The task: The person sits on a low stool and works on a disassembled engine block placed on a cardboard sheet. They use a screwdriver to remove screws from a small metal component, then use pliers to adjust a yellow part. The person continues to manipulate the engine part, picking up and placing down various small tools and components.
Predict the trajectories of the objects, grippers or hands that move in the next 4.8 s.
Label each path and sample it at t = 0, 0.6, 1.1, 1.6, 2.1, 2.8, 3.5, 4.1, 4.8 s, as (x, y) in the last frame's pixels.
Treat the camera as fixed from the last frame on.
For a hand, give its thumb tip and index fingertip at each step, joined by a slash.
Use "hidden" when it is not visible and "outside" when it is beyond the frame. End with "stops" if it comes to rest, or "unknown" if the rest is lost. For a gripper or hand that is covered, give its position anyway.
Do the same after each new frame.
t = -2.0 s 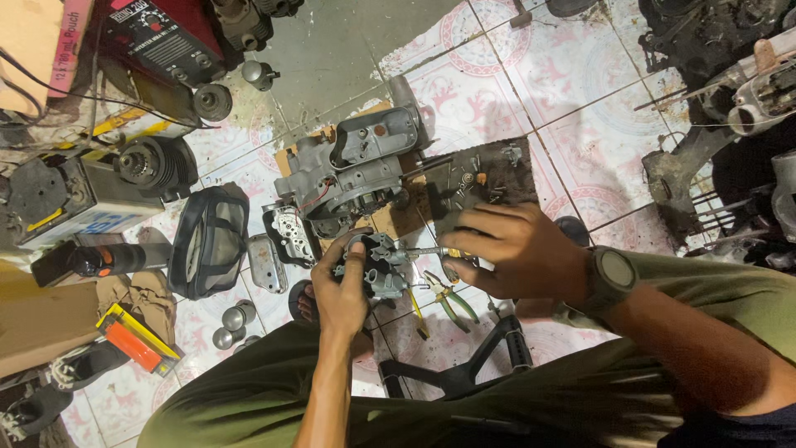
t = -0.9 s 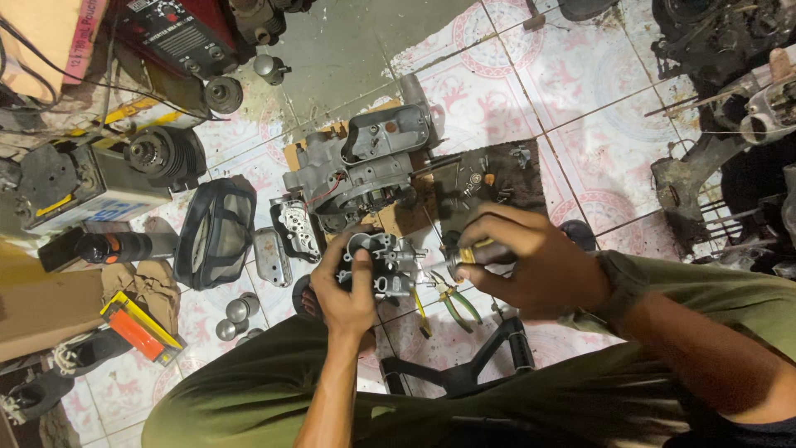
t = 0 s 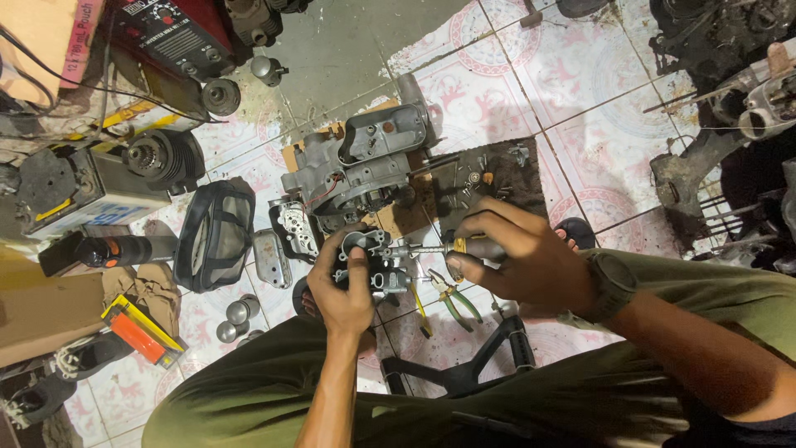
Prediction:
grey metal carburetor body: (376, 263) (379, 266) (380, 267) (380, 253) (387, 245) (389, 239) (426, 257) (427, 250) (406, 138)
black and yellow screwdriver: (458, 246) (461, 251) (462, 253) (484, 220) (490, 218) hidden hidden hidden hidden
left hand: (356, 250)/(363, 228) (362, 259)/(363, 234) (363, 262)/(365, 236) (365, 244)/(361, 226) (371, 240)/(362, 232) (371, 236)/(372, 233) (423, 247)/(420, 227) (361, 247)/(405, 214) (351, 148)/(346, 155)
right hand: (458, 263)/(460, 245) (457, 247)/(466, 248) (458, 261)/(463, 249) (462, 231)/(468, 220) (489, 226)/(493, 221) (498, 227)/(508, 216) (454, 238)/(419, 210) (434, 274)/(420, 220) (409, 168)/(403, 111)

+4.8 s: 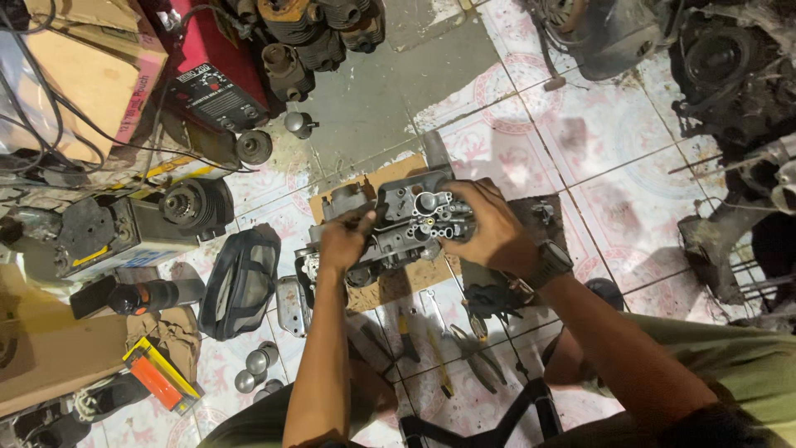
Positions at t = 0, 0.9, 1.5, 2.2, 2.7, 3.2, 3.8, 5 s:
grey metal carburetor body: (438, 215) (402, 204) (395, 208) (397, 207) (395, 208) (397, 204) (404, 202) (400, 191)
left hand: (382, 218)/(376, 222) (366, 216)/(370, 217) (370, 217)/(373, 219) (369, 216)/(371, 219) (365, 216)/(370, 218) (355, 212)/(365, 213) (345, 214)/(349, 209) (367, 212)/(364, 212)
right hand: (441, 246)/(438, 193) (409, 225)/(404, 181) (401, 230)/(397, 188) (406, 223)/(405, 185) (414, 223)/(404, 187) (439, 207)/(421, 183) (471, 194)/(458, 177) (386, 205)/(415, 180)

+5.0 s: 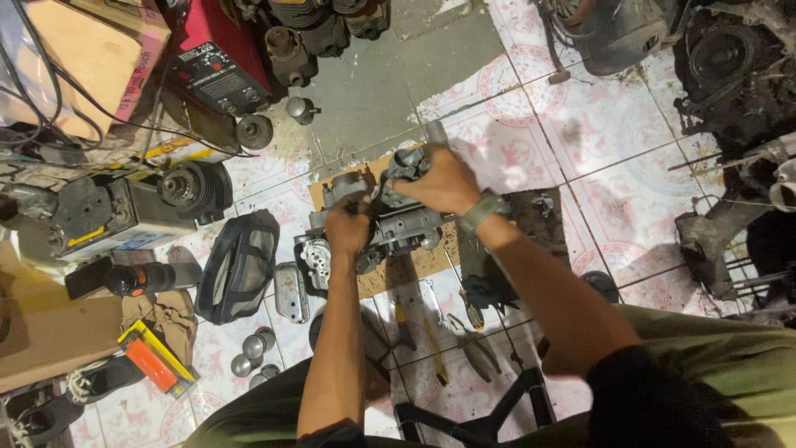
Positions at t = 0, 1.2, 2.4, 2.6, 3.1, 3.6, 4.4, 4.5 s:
grey metal carburetor body: (405, 174) (486, 267) (495, 274) stops
small grey metal carburetor cover: (544, 205) (544, 205) (505, 236) (490, 252) (466, 270) (471, 266) stops
left hand: (370, 197)/(366, 197) (463, 261)/(466, 259) (506, 252)/(497, 241) (500, 253)/(487, 242) (471, 272)/(460, 264) (476, 268)/(466, 258) stops
right hand: (391, 187)/(420, 165) (472, 279)/(499, 270) (509, 238)/(509, 233) (493, 255)/(490, 249) (506, 239)/(506, 238) (499, 242)/(501, 235) (501, 245)/(509, 237) (510, 242)/(515, 240)

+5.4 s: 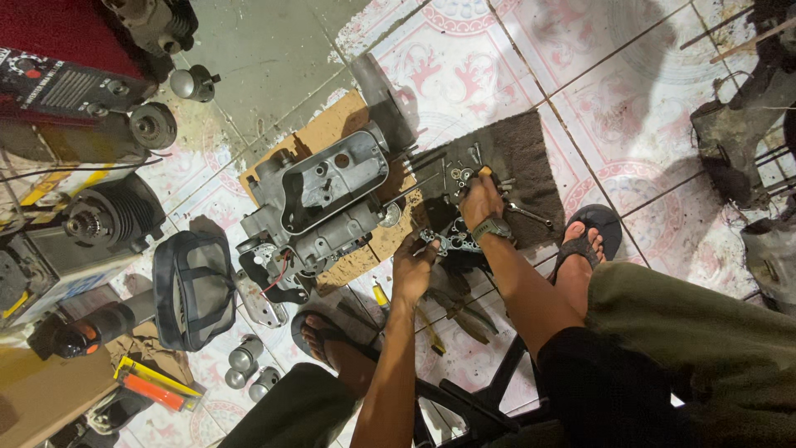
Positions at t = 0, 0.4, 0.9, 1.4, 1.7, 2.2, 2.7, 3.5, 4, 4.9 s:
small grey metal carburetor cover: (430, 239) (428, 241) (425, 243) (446, 256) (456, 262) (441, 263) (388, 289) (380, 415) (362, 421) (368, 437)
yellow carburetor float: (485, 172) hidden hidden hidden hidden hidden (431, 235) outside outside outside
left hand: (437, 240)/(427, 229) (434, 240)/(425, 231) (430, 241)/(421, 233) (448, 259)/(439, 250) (458, 262)/(449, 251) (451, 262)/(439, 252) (401, 298)/(391, 265) (412, 411)/(392, 373) (389, 413)/(368, 379) (398, 432)/(382, 396)
right hand: (466, 198)/(471, 192) (471, 191)/(476, 179) (484, 170)/(490, 165) (478, 179)/(483, 173) (476, 179)/(480, 172) (487, 169)/(491, 170) (429, 199)/(445, 196) (408, 357)/(410, 344) (386, 400)/(386, 400) (407, 445)/(401, 447)

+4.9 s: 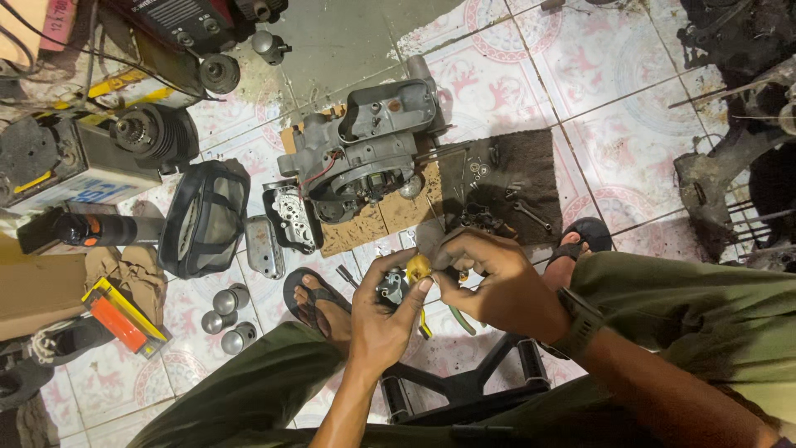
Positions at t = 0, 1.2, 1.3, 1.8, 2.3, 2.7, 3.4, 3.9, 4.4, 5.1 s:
small grey metal carburetor cover: (394, 286) (405, 294) (404, 295) (402, 296) (402, 296) (409, 290) (421, 279) (417, 275) (414, 273) (405, 279)
yellow carburetor float: (418, 268) (429, 275) (430, 276) (430, 277) (429, 276) (445, 262) (441, 263) (437, 264) (434, 269) (428, 273)
left hand: (425, 280)/(414, 255) (433, 288)/(431, 261) (433, 290)/(430, 263) (431, 293)/(430, 260) (431, 292)/(418, 260) (401, 304)/(409, 243) (415, 288)/(414, 258) (418, 287)/(411, 257) (415, 281)/(406, 249) (420, 288)/(403, 257)
right hand: (438, 277)/(436, 267) (446, 284)/(437, 280) (442, 284)/(438, 280) (452, 269)/(437, 260) (440, 287)/(423, 263) (453, 275)/(447, 250) (444, 276)/(453, 253) (442, 273)/(445, 257) (435, 278)/(437, 267) (425, 285)/(431, 269)

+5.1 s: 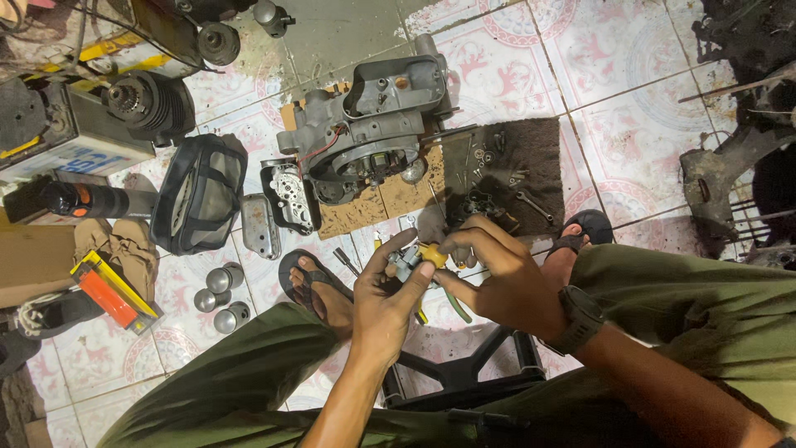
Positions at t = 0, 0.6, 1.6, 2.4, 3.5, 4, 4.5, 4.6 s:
small grey metal carburetor cover: (408, 261) (407, 264) (417, 272) stops
yellow carburetor float: (433, 255) (434, 255) (439, 256) (439, 258) (451, 269) stops
left hand: (423, 271)/(407, 239) (432, 269)/(409, 233) (440, 277)/(412, 239) (434, 278)/(415, 245) (440, 285)/(426, 267) (440, 288)/(424, 269) (436, 286)/(416, 263) (438, 286)/(415, 263)
right hand: (431, 266)/(438, 249) (460, 236)/(458, 226) (443, 272)/(458, 273) (439, 280)/(456, 279) (434, 297)/(442, 260) (435, 294)/(450, 264) (443, 290)/(441, 261) (446, 290)/(441, 263)

